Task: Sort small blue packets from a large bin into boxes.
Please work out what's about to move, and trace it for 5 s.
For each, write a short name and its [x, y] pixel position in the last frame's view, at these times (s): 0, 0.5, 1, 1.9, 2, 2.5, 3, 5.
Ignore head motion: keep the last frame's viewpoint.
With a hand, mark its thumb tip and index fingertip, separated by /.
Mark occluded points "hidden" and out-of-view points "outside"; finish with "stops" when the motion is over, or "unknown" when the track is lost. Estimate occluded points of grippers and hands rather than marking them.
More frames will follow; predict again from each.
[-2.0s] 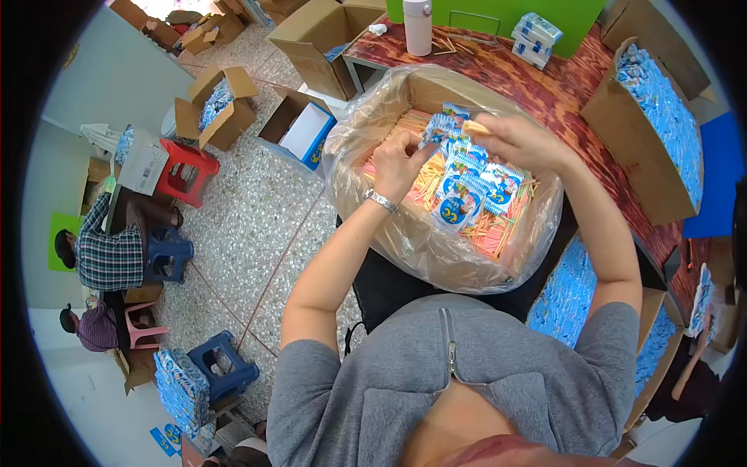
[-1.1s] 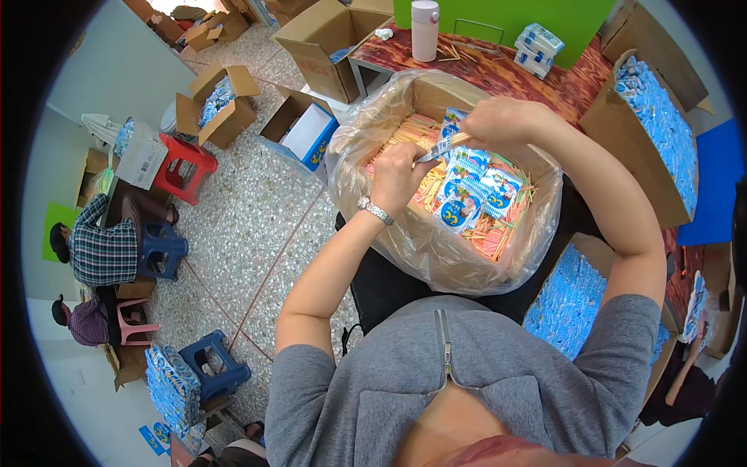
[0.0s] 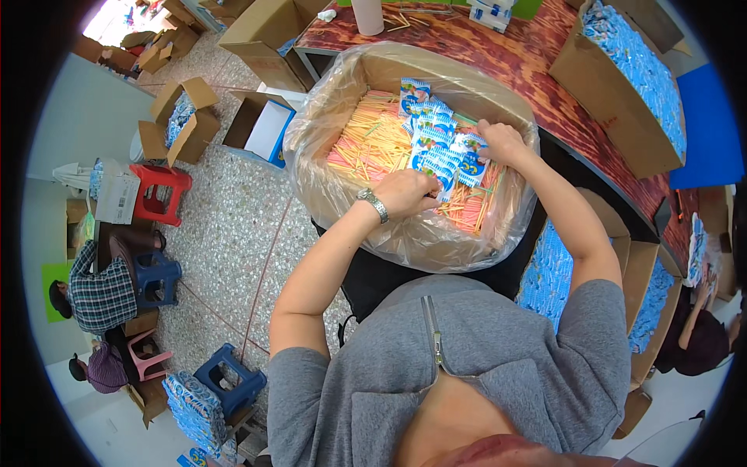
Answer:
small blue candy packet: [470, 159] [447, 146] [361, 131] [334, 152] [329, 153] [331, 139] [346, 140] [425, 189]
bunch of yellow candy sticks: hidden hidden hidden hidden hidden [378, 92] [374, 116] hidden
left hand: [433, 205]/[434, 194] [445, 155]/[434, 146] [410, 167]/[397, 176] [394, 186]/[374, 195] [388, 184]/[370, 192] [360, 156]/[339, 166] [363, 154]/[346, 155] [444, 159]/[433, 147]
right hand: [481, 153]/[484, 132] [467, 128]/[468, 117] [410, 144]/[404, 138] [363, 133]/[360, 123] [360, 135]/[354, 124] [379, 107]/[388, 108] [387, 122]/[393, 104] [475, 125]/[473, 120]

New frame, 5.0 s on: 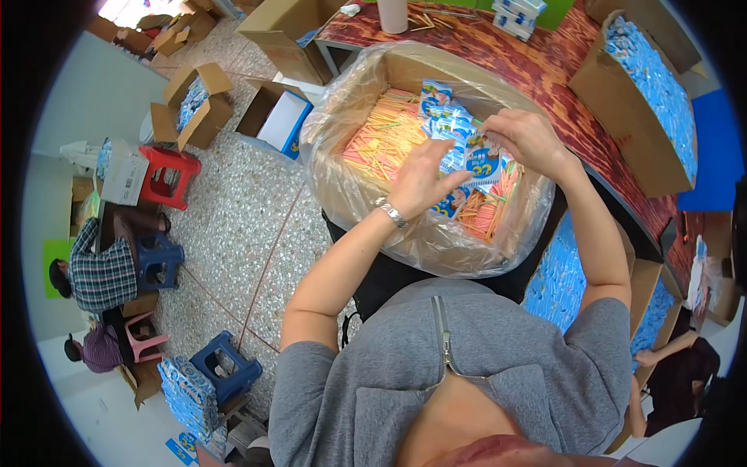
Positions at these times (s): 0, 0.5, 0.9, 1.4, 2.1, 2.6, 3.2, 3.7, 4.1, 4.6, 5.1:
small blue candy packet: [483, 161] [414, 138] [415, 181] [410, 167] [382, 131] [384, 136] [406, 134] [427, 182] [444, 199] [443, 197] [440, 195]
bunch of yellow candy sticks: hidden hidden hidden hidden [403, 98] [409, 119] [408, 128] [426, 182] [442, 201] [443, 197] hidden
left hand: [464, 166]/[453, 153] [420, 158]/[410, 163] [423, 191]/[403, 191] [415, 187]/[397, 189] [385, 148]/[368, 149] [390, 149]/[372, 147] [409, 155]/[396, 151] [417, 182]/[423, 165] [427, 199]/[440, 178] [423, 197]/[437, 178] [429, 199]/[438, 183]
right hand: [496, 134]/[495, 129] [423, 130]/[417, 121] [387, 118]/[390, 102] [394, 110]/[393, 103] [412, 109]/[421, 104] [419, 127]/[435, 112] [409, 101]/[411, 90] [491, 199]/[483, 183] [462, 209]/[448, 175] [470, 220]/[464, 201] [472, 209]/[466, 200]

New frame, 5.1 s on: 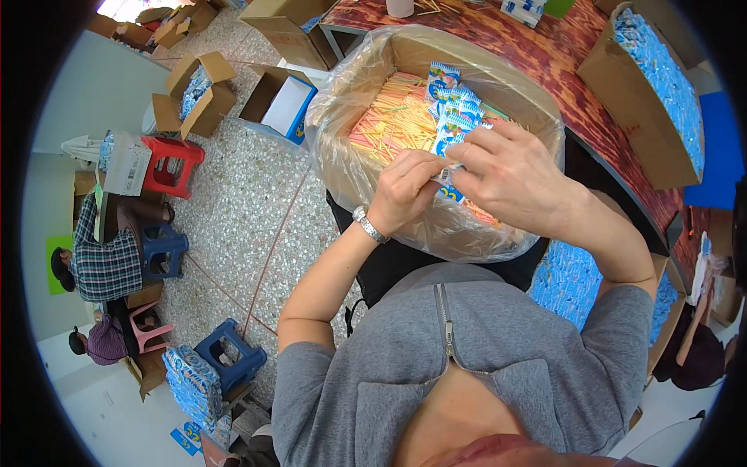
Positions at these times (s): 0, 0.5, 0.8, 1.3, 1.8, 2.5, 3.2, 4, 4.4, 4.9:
stack of filled blue packets: hidden [457, 149] [457, 149] [459, 165] [452, 177] [483, 103] [579, 101] [553, 327] [498, 341] [500, 334]
left hand: [436, 181]/[446, 164] [439, 178]/[433, 170] [447, 183]/[433, 161] [445, 193]/[430, 155] [439, 199]/[444, 174] [484, 133]/[486, 106] [572, 116]/[575, 92] [575, 149]/[591, 139] [581, 162]/[593, 152] [574, 162]/[584, 150]
right hand: [481, 190]/[475, 181] [489, 173]/[481, 149] [465, 176]/[461, 165] [468, 150]/[472, 138] [459, 166]/[453, 154] [482, 144]/[498, 92] [572, 115]/[590, 97] [551, 318]/[563, 323] [498, 339]/[504, 347] [508, 333]/[507, 341]

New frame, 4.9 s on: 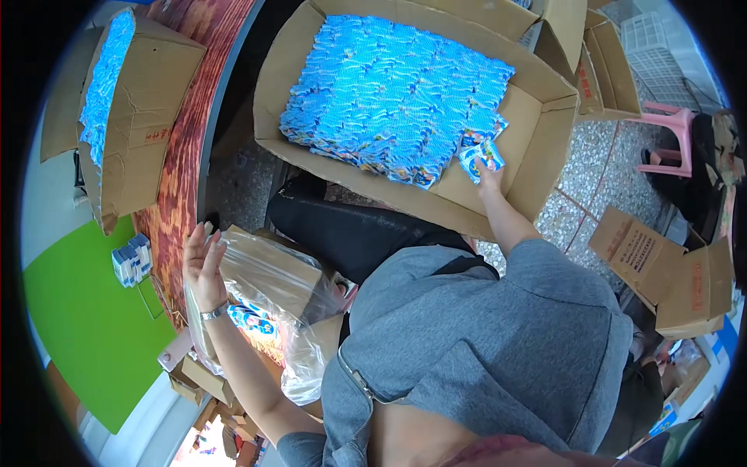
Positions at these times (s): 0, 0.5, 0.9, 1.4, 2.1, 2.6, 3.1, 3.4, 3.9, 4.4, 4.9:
stack of filled blue packets: [480, 158] [481, 146] [473, 148] [467, 148] [467, 148] [467, 148] hidden hidden hidden hidden hidden
small blue candy packet: hidden hidden hidden [497, 122] [491, 149] hidden hidden hidden hidden hidden hidden
stack of filled blue packets: [243, 318] [243, 318] [243, 318] [243, 318] [243, 318] [243, 318] [243, 318] [243, 318] [251, 300] [253, 286] [252, 309]
left hand: [214, 246]/[201, 225] [225, 240]/[213, 220] [224, 244]/[212, 225] [219, 249]/[208, 230] [214, 254]/[203, 233] [216, 289]/[203, 271] [219, 370]/[215, 368] [238, 312]/[236, 313] [239, 304]/[235, 301] [241, 296]/[240, 292] [236, 308]/[232, 300]
right hand: [475, 157]/[488, 151] [470, 156]/[489, 138] [459, 150]/[499, 129] [492, 123]/[492, 122] [497, 142]/[498, 135] [453, 171]/[479, 153] [444, 121]/[447, 109] [224, 290]/[204, 279] [247, 302]/[230, 276] [245, 292]/[238, 271] [242, 306]/[235, 299]

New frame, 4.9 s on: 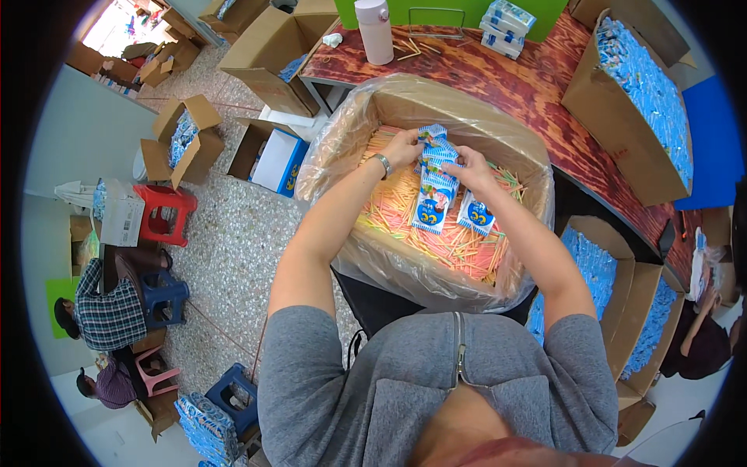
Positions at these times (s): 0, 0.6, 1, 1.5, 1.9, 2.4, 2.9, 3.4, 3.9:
stack of filled blue packets: [435, 177] [434, 192] [433, 186] [457, 149] [570, 121] [585, 137] [592, 143] [596, 141] [601, 145]
left hand: [423, 146]/[431, 140] [414, 188]/[434, 168] [424, 177]/[433, 166] [439, 147]/[445, 138] [548, 114]/[546, 105] [572, 151]/[574, 128] [579, 151]/[581, 125] [584, 149]/[584, 113] [579, 161]/[588, 124]
right hand: [442, 166]/[444, 154] [444, 202]/[447, 162] [447, 197]/[452, 153] [472, 140]/[475, 116] [581, 109]/[588, 92] [597, 135]/[601, 126] [581, 158]/[595, 133] [579, 152]/[600, 133] [582, 154]/[617, 133]

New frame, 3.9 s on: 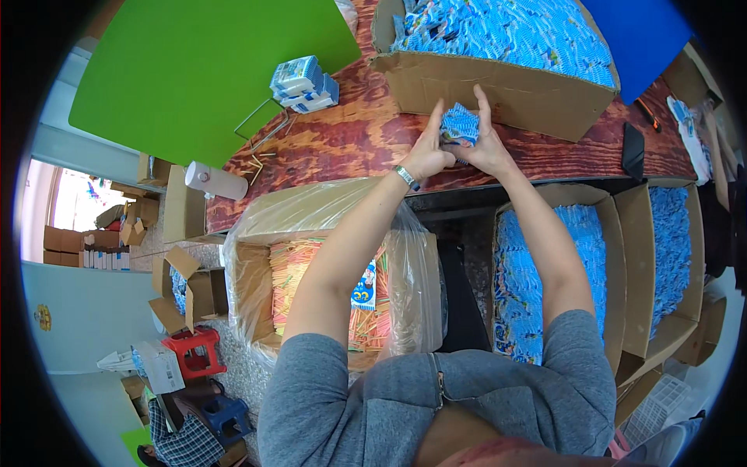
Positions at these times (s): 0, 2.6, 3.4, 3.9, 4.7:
stack of empty blue packets: [363, 286] [363, 286] [373, 266] [383, 262] [399, 254]
left hand: [449, 162]/[442, 108] [371, 332]/[367, 299] [269, 358]/[261, 346] [275, 353]/[267, 340] [333, 318]/[339, 311]
right hand: [447, 152]/[478, 90] [519, 361]/[529, 352] [374, 272]/[366, 241] [372, 253]/[366, 242] [315, 311]/[312, 304]

